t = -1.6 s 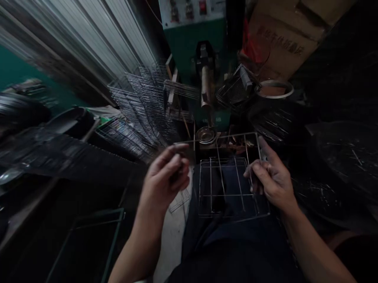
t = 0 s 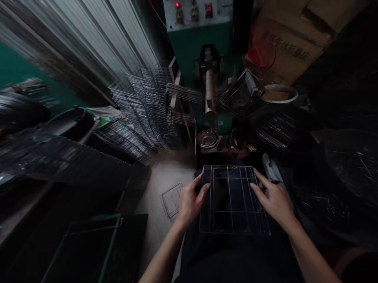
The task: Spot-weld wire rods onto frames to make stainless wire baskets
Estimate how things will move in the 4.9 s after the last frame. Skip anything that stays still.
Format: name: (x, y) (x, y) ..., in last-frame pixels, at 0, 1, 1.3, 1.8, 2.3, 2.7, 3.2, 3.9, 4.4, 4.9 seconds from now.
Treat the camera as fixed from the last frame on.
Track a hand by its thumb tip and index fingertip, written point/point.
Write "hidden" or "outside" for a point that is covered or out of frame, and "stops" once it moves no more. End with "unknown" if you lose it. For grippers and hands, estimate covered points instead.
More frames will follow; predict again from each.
rectangular wire frame: hidden hidden hidden hidden (268, 169) (236, 201) stops
right hand: (253, 183)/(254, 168) (253, 184)/(252, 170) (273, 147)/(272, 150) (278, 148)/(280, 147) (335, 193)/(322, 190) (269, 209)/(269, 214) (264, 211)/(267, 219) (261, 202)/(256, 190) (264, 205)/(257, 193) (263, 228)/(260, 196)

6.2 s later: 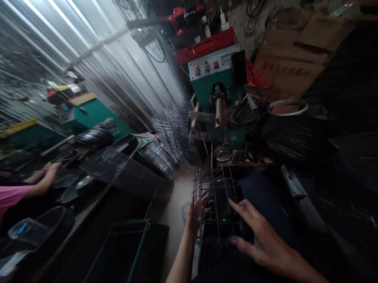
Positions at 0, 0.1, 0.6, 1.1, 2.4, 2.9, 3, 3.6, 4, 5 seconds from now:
wire basket assembly: (216, 208) (214, 207) (213, 205) (216, 200) (244, 192) (254, 186) (258, 184) (263, 189) (257, 191) (248, 200)
left hand: (193, 196)/(207, 191) (193, 196)/(207, 190) (193, 196)/(206, 190) (186, 191)/(196, 177) (220, 197)/(208, 180) unknown
right hand: (234, 242)/(231, 202) (229, 243)/(227, 202) (228, 235)/(226, 200) (251, 214)/(246, 190) (272, 170)/(270, 162) (272, 166)/(270, 164) (274, 166)/(273, 164) (282, 165)/(279, 164) unknown

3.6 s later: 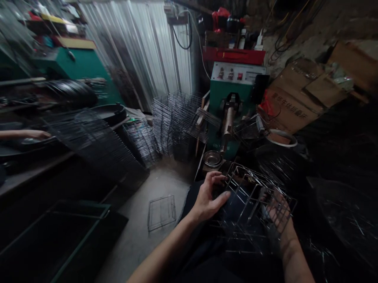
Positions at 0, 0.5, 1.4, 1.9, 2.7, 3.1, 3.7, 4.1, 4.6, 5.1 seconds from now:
wire basket assembly: (255, 208) (254, 209) (243, 216) (250, 216) (237, 192) (231, 188) (224, 170) (218, 168) (219, 167) (210, 162)
bunch of short wire rods: hidden hidden hidden hidden (359, 235) (347, 231) (273, 183) (240, 174) (232, 174) (229, 172)
left hand: (229, 195)/(221, 176) (223, 189)/(217, 174) (232, 229)/(239, 190) (236, 212)/(248, 186) (232, 195)/(237, 180) (232, 193)/(239, 181) (221, 180)/(228, 165) (215, 178)/(219, 163) (216, 177)/(219, 163) (212, 173)/(217, 158)

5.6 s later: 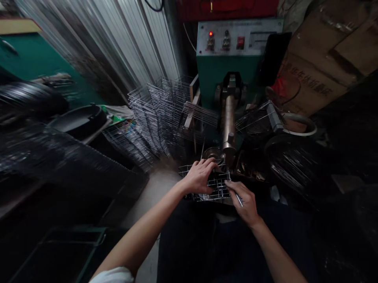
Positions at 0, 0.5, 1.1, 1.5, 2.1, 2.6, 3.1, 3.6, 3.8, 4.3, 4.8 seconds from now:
wire basket assembly: (208, 183) (209, 185) (212, 177) (210, 168) (213, 166) (211, 165) (217, 196) (238, 197) (242, 192) (246, 185) (247, 183)
bunch of short wire rods: (236, 195) (238, 194) (235, 180) (237, 173) (238, 171) (246, 186) (240, 208) (257, 212) (260, 201) (238, 196) (237, 197)
left hand: (211, 191)/(218, 169) (214, 188)/(218, 167) (213, 178)/(219, 159) (213, 169)/(219, 151) (212, 168)/(219, 149) (196, 175)/(189, 155) (202, 206)/(198, 182) (228, 208)/(223, 184) (231, 204)/(224, 181) (235, 201)/(227, 177) (236, 200)/(227, 177)
right hand: (230, 190)/(224, 183) (231, 186)/(226, 179) (230, 176)/(224, 171) (232, 169)/(231, 169) (234, 172)/(232, 170) (241, 192)/(244, 191) (235, 212)/(239, 205) (249, 214)/(251, 213) (252, 204)/(252, 204) (237, 197)/(227, 189) (239, 197)/(227, 192)

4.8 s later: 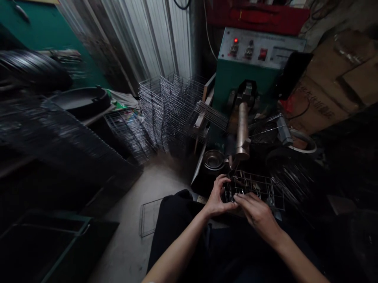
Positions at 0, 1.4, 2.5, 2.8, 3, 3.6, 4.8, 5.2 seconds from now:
wire basket assembly: (253, 191) (244, 180) (233, 171) (237, 172) (238, 174) (225, 205) (249, 186) (247, 187)
bunch of short wire rods: (242, 204) (241, 187) (256, 184) (264, 195) (258, 199) (255, 222) (242, 199) (242, 199)
left hand: (238, 207)/(231, 182) (233, 184)/(226, 166) (218, 186)/(205, 164) (217, 186)/(211, 168) (219, 187)/(215, 170) (202, 215)/(197, 190) (234, 196)/(230, 177) (233, 195)/(229, 176)
right hand: (243, 204)/(232, 197) (235, 181)/(226, 176) (254, 186)/(252, 185) (259, 199)/(264, 196) (253, 197)/(260, 196) (244, 223)/(240, 220) (240, 194)/(229, 189) (239, 193)/(229, 188)

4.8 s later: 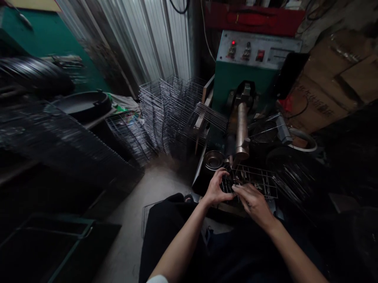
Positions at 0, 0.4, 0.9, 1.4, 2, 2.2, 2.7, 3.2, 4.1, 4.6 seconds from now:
wire basket assembly: (249, 185) (248, 186) (241, 179) (238, 172) (233, 172) (233, 173) (232, 172) (224, 213) (250, 193) (250, 186)
bunch of short wire rods: (243, 198) (243, 198) (243, 184) (243, 174) (253, 180) (258, 190) (256, 203) (254, 220) (244, 208) (243, 200)
left hand: (236, 195)/(230, 176) (234, 194)/(230, 176) (231, 183)/(227, 166) (229, 175)/(226, 158) (214, 189)/(205, 169) (217, 187)/(209, 167) (215, 186)/(211, 166) (214, 214)/(212, 182) (234, 202)/(231, 182) (235, 197)/(230, 178)
right hand: (241, 193)/(230, 188) (240, 192)/(230, 187) (237, 179)/(232, 175) (237, 171)/(236, 172) (253, 182)/(251, 180) (254, 188)/(258, 187) (249, 198)/(254, 200) (246, 221)/(235, 214) (243, 204)/(232, 194) (242, 197)/(231, 190)

